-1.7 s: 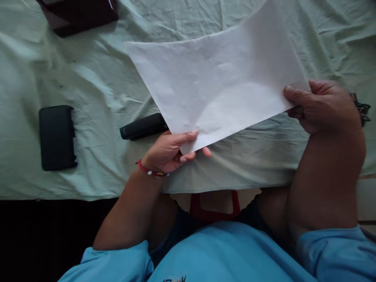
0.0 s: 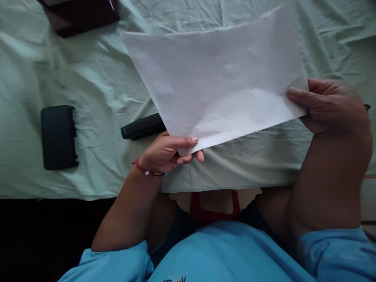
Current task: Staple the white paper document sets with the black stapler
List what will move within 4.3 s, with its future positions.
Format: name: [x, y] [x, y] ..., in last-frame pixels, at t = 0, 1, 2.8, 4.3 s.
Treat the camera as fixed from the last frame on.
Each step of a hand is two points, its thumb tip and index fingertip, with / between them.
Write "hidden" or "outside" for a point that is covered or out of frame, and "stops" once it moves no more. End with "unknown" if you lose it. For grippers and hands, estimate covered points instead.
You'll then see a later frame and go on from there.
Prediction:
stack of white paper sheets: [222, 82] [243, 74] [240, 73] hidden
black stapler: [145, 127] [145, 127] [145, 127] [158, 128]
clear plastic wrapper: hidden [133, 56] [116, 209] [181, 168]
left hand: [204, 141]/[200, 151] [177, 123]/[197, 132] [82, 172]/[16, 166] [169, 134]/[155, 116]
right hand: [284, 92]/[286, 86] [277, 91]/[284, 88] [268, 91]/[274, 94] unknown

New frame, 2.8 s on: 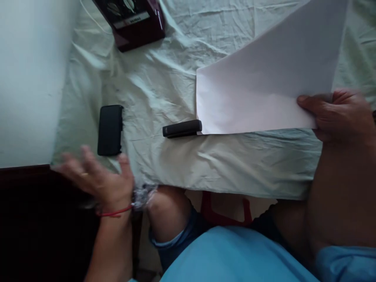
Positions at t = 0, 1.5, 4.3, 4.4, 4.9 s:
clear plastic wrapper: [143, 196] [202, 166] hidden hidden hidden
left hand: [121, 159]/[78, 149] [195, 134]/[186, 117] unknown

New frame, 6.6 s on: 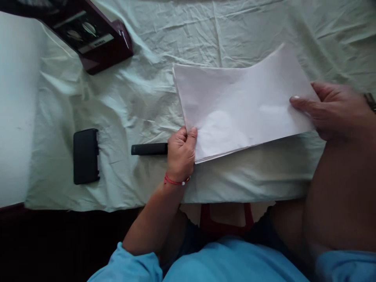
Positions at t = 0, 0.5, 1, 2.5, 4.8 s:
stack of white paper sheets: [244, 106] [255, 107] [257, 95] [255, 92] [244, 71]
left hand: [202, 125]/[201, 131] [216, 135]/[207, 126] [219, 140]/[207, 129] [201, 120]/[199, 130] [201, 144]/[185, 125]
right hand: [289, 102]/[285, 99] [302, 98]/[303, 103] [305, 93]/[303, 97] [301, 90]/[293, 91] [298, 100]/[314, 80]

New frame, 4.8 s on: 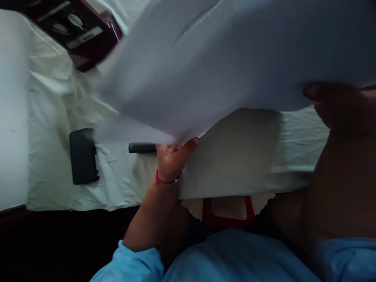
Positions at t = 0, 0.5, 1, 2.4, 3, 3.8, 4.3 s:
stack of white paper sheets: [241, 59] [238, 63] [228, 64] [254, 76] [255, 69] [252, 69] [248, 72]
black stapler: [144, 148] [144, 148] [144, 148] [144, 148] [144, 148] [166, 136] [169, 138]
left hand: [199, 138]/[182, 120] [204, 134]/[191, 124] [197, 128]/[187, 123] [201, 127]/[195, 131] [171, 122]/[181, 125] [172, 142]/[174, 137] [173, 142]/[173, 134]
right hand: [299, 89]/[316, 67] [288, 90]/[313, 72] unknown

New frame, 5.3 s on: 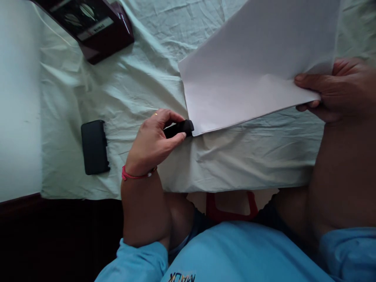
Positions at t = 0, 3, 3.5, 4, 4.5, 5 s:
stack of white paper sheets: [258, 69] [275, 51] [261, 79] [270, 87] [270, 82] [274, 80]
right hand: [292, 87]/[305, 81] [315, 72]/[320, 62] [307, 89]/[305, 79] [318, 85]/[316, 87] [319, 84]/[316, 81] [323, 82]/[316, 79]

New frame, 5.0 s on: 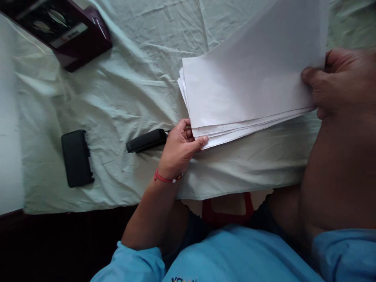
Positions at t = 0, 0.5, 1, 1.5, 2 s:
left hand: [213, 141]/[201, 125] [206, 135]/[202, 127] [199, 127]/[201, 129] [197, 122]/[191, 128] [192, 119]/[191, 128]

